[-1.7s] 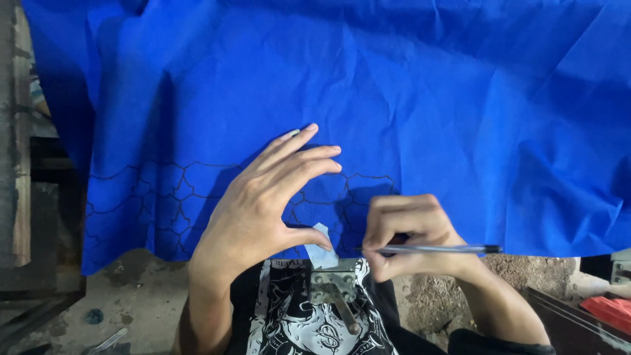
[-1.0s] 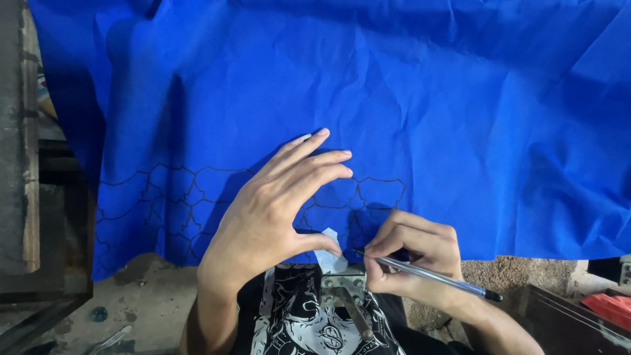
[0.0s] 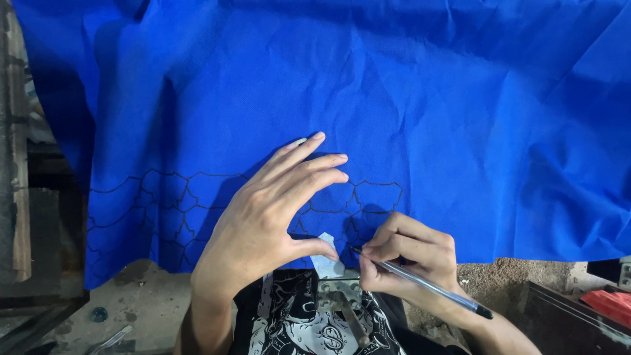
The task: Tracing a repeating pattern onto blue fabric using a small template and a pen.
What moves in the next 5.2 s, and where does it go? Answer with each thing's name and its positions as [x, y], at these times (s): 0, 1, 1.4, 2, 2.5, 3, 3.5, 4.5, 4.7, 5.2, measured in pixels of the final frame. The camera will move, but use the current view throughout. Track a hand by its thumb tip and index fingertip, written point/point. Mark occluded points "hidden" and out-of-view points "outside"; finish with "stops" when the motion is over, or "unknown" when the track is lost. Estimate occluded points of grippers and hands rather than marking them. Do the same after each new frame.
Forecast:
clear ballpoint pen with black ends: [422, 282] [420, 290] [419, 289] [489, 260] [484, 243] [479, 255] [483, 252] [491, 248] stops
small pale blue template: [326, 256] [327, 256] [327, 257] [337, 262] [392, 239] [423, 245] [428, 253] [438, 256] [437, 251] [430, 247]
left hand: [344, 255]/[345, 183] [345, 255]/[346, 181] [346, 256]/[347, 183] [354, 260]/[353, 185] [396, 231]/[395, 193] [428, 235]/[438, 185] [431, 240]/[436, 202] [430, 239]/[442, 194] [431, 235]/[445, 189] [426, 229]/[435, 188]
right hand: [355, 254]/[373, 262] [357, 252]/[372, 265] [357, 251]/[369, 258] [468, 224]/[419, 212] [440, 222]/[429, 218] [434, 245]/[435, 228] [437, 249]/[433, 231] [444, 251]/[451, 239] [441, 246]/[447, 235] [435, 246]/[442, 233]

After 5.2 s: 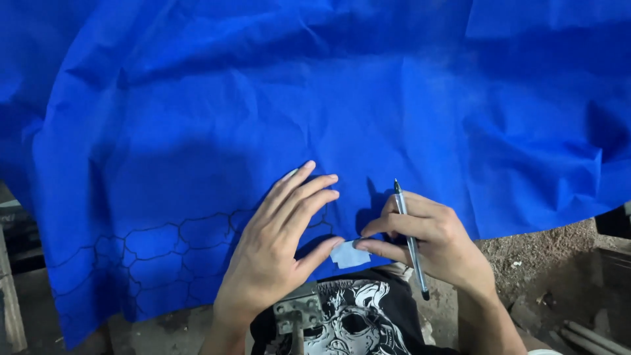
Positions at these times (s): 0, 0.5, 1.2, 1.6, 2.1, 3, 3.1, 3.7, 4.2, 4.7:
left hand: [343, 237]/[339, 195] [343, 243]/[337, 195] [344, 241]/[338, 195] [345, 242]/[338, 198] [343, 244]/[338, 196] [343, 241]/[333, 193] [342, 240]/[333, 195] [344, 241]/[333, 195] [343, 242]/[332, 196] [349, 252]/[340, 197]

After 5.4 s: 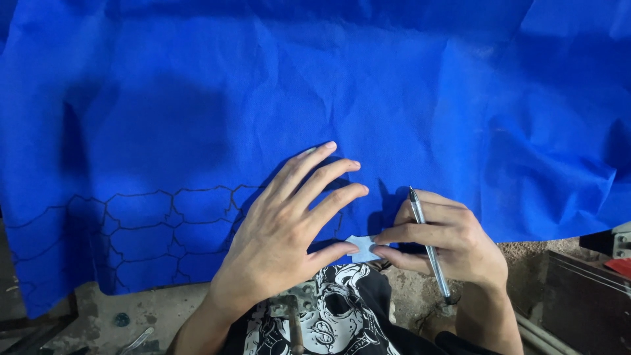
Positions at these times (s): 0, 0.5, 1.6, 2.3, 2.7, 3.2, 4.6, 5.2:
clear ballpoint pen with black ends: [430, 247] [429, 247] [432, 247] [436, 252] [437, 253] [440, 247] [435, 272] [422, 283]
small pale blue template: [363, 248] [363, 249] [366, 251] [376, 254] [377, 250] [378, 249] [360, 250] [358, 250]
left hand: [362, 250]/[365, 190] [363, 244]/[366, 178] [362, 235]/[360, 197] [381, 242]/[390, 192] [384, 242]/[399, 190] [384, 243]/[401, 181] [371, 244]/[387, 182] [366, 243]/[384, 184]
right hand: [372, 253]/[379, 242] [372, 252]/[381, 242] [376, 254]/[380, 244] [383, 255]/[388, 242] [390, 250]/[394, 237] [388, 252]/[392, 236] [367, 257]/[374, 262] [358, 257]/[370, 267]

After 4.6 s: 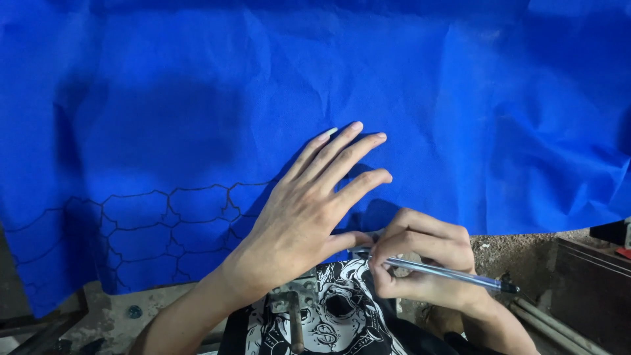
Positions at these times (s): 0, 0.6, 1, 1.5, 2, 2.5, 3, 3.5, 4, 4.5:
clear ballpoint pen with black ends: [439, 271] [425, 282] [427, 284] [426, 284] [429, 286] [433, 281] [428, 283] [435, 282] [428, 285] [434, 285]
right hand: [368, 255]/[375, 261] [359, 256]/[371, 266] [360, 253]/[373, 267] [361, 255]/[371, 266] [361, 256]/[375, 268] [362, 262]/[377, 265] [361, 256]/[375, 266] [362, 269]/[380, 272] [359, 259]/[372, 268] [365, 267]/[387, 275]

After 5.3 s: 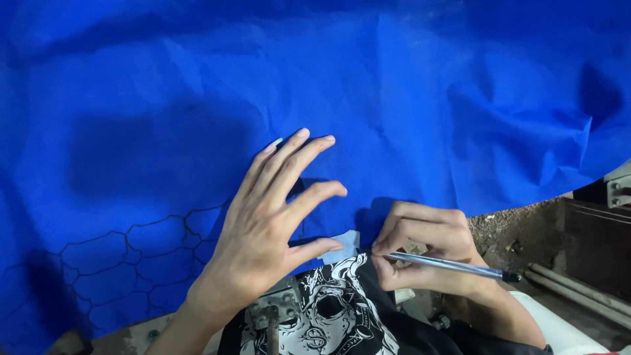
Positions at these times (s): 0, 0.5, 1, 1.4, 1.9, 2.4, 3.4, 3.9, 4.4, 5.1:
clear ballpoint pen with black ends: [442, 263] [443, 262] [444, 261] [439, 266] [438, 273] stops
left hand: [344, 246]/[342, 197] [352, 247]/[353, 256] [358, 257]/[352, 257] [358, 256]/[350, 259] [358, 258]/[352, 259] [356, 258]/[350, 258] [356, 258]/[353, 260] stops
right hand: [370, 252]/[379, 256] [373, 254]/[388, 257] [373, 253]/[389, 258] [368, 258]/[383, 258] [366, 260]/[390, 269] [363, 256]/[385, 269] [368, 264]/[387, 269] [363, 257]/[383, 263] [367, 258]/[390, 267] [367, 255]/[385, 263]

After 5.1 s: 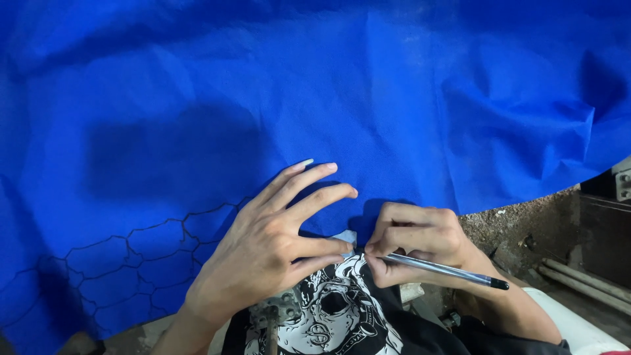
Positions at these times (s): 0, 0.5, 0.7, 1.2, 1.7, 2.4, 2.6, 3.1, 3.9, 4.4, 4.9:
left hand: [353, 256]/[350, 257] [352, 258]/[348, 255] [352, 258]/[349, 256] [351, 255]/[351, 245] [350, 256]/[357, 241] stops

